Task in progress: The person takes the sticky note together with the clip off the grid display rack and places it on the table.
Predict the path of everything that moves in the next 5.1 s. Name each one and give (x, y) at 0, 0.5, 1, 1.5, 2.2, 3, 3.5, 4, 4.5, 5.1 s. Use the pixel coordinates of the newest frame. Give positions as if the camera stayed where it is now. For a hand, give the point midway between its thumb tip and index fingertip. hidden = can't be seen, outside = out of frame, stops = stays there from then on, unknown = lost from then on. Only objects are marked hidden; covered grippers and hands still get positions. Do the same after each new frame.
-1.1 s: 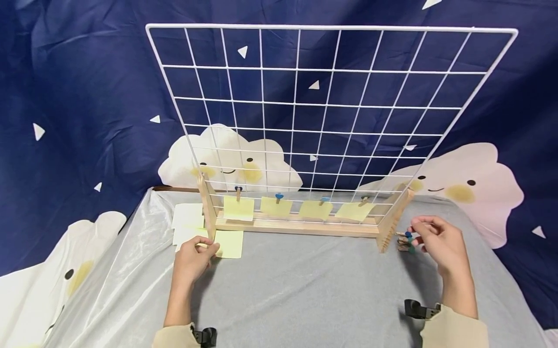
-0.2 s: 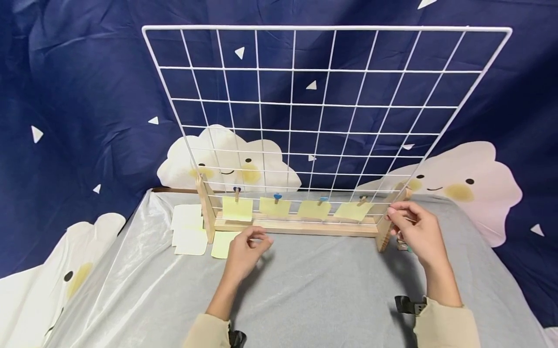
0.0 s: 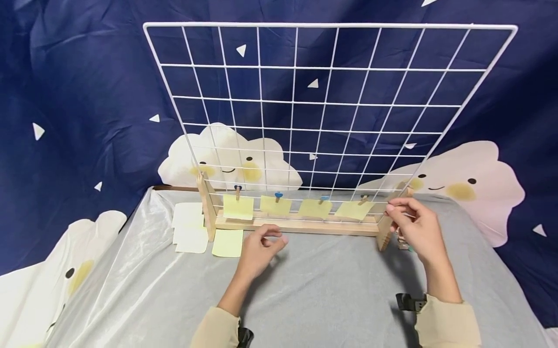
yellow sticky note: (354, 210) (354, 210) (354, 210) (354, 210) (354, 210) (356, 214) (356, 215) (351, 219) (344, 228) (316, 226)
wooden clip with dark green top: (363, 199) (363, 199) (363, 199) (363, 199) (364, 199) (364, 200) (366, 200) (367, 201) (368, 199) (374, 201)
left hand: (290, 234) (311, 232) (324, 227) (339, 218) (346, 216) (350, 216) (350, 219) (344, 224) (335, 231) (309, 232)
right hand: (394, 207) (384, 204) (376, 199) (373, 198) (372, 198) (372, 200) (374, 200) (375, 201) (378, 200) (384, 203)

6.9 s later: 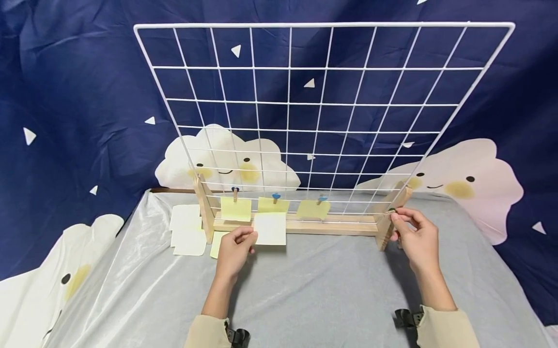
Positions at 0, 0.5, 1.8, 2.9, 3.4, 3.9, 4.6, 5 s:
yellow sticky note: (269, 229) (263, 232) (258, 243) stops
wooden clip with dark green top: (390, 212) (394, 215) (407, 228) (400, 241) stops
left hand: (264, 233) (257, 236) (249, 248) (246, 250) (248, 245) (253, 242) (267, 236) (277, 232)
right hand: (398, 213) (403, 216) (418, 228) (413, 238) (416, 232) (415, 224) (394, 218) (376, 212)

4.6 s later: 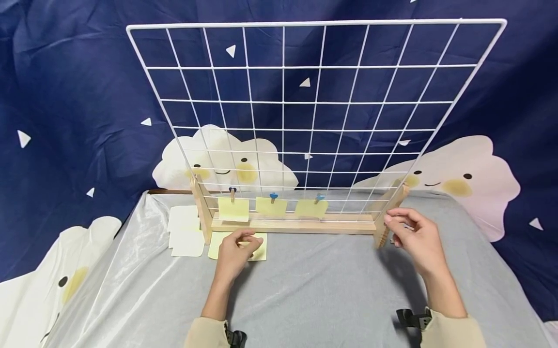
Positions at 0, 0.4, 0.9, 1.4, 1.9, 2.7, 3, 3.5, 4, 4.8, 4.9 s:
yellow sticky note: (310, 209) (310, 209) (310, 209) (310, 209) (310, 209) (310, 211) (310, 212) (309, 216) (301, 217) (287, 221) (285, 221)
wooden clip with light blue top: (318, 199) (318, 199) (318, 199) (318, 199) (318, 199) (320, 200) (320, 201) (322, 200) (332, 202) (345, 204) (347, 205)
left hand: (265, 236) (275, 231) (288, 225) (297, 218) (300, 215) (307, 214) (306, 214) (303, 220) (294, 223) (281, 227) (280, 228)
right hand: (391, 217) (373, 211) (349, 208) (333, 200) (324, 198) (325, 198) (325, 199) (331, 199) (339, 200) (353, 202) (355, 203)

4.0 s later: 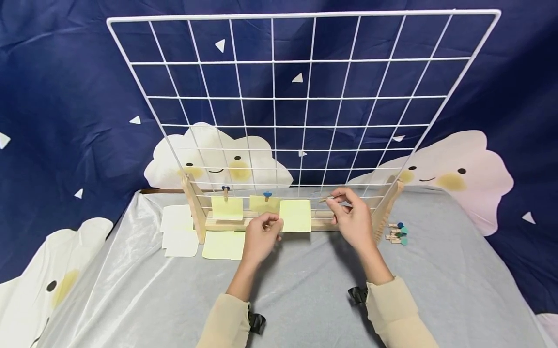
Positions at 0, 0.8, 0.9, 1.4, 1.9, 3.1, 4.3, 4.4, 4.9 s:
yellow sticky note: (296, 216) (281, 220) (280, 220) (276, 228) (273, 234) (273, 246) stops
wooden clip with light blue top: (327, 199) (340, 202) (342, 203) (359, 209) (380, 216) (397, 227) (391, 237) (391, 237) hidden
left hand: (289, 221) (276, 226) (275, 226) (270, 233) (266, 241) (266, 251) stops
right hand: (334, 198) (348, 199) (350, 200) (366, 206) (386, 214) (408, 223) (405, 234) (405, 233) (400, 229)

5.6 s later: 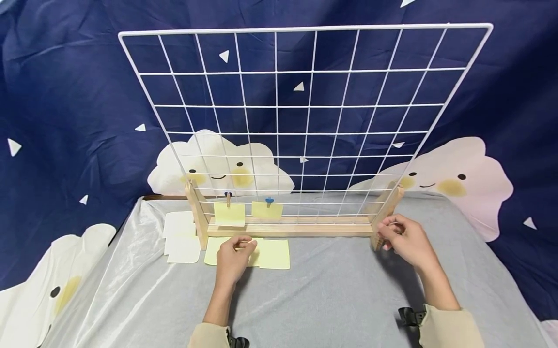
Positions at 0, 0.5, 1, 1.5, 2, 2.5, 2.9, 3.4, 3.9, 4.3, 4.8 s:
left hand: (261, 241) (257, 230) (260, 223) (261, 219) stops
right hand: (385, 225) (367, 220) (349, 213) (322, 207) (301, 206) (285, 205) (276, 202) (273, 201) (273, 202) (276, 201) (278, 201)

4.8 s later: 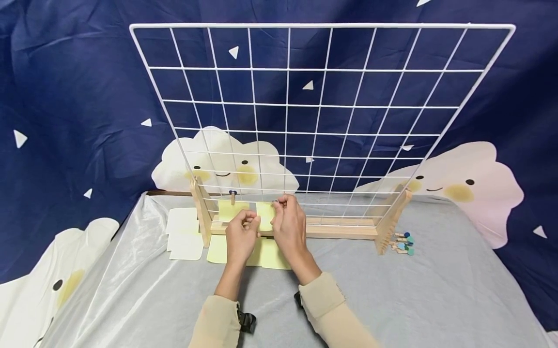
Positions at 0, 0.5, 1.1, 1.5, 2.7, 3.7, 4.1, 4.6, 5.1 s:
yellow sticky note: (266, 216) (265, 215) (266, 216) (268, 216) (277, 219) (286, 226) (289, 230) (293, 235) (296, 240)
wooden clip with blue top: (276, 202) (276, 202) (278, 201) (279, 202) (298, 202) (329, 203) (346, 207) (363, 211) (387, 217)
left hand: (266, 216) (264, 216) (264, 216) (264, 216) (269, 220) (277, 227) (281, 232) (285, 238) (289, 242)
right hand: (283, 200) (287, 200) (281, 199) (283, 200) (308, 198) (339, 201) (356, 204) (371, 210) (395, 215)

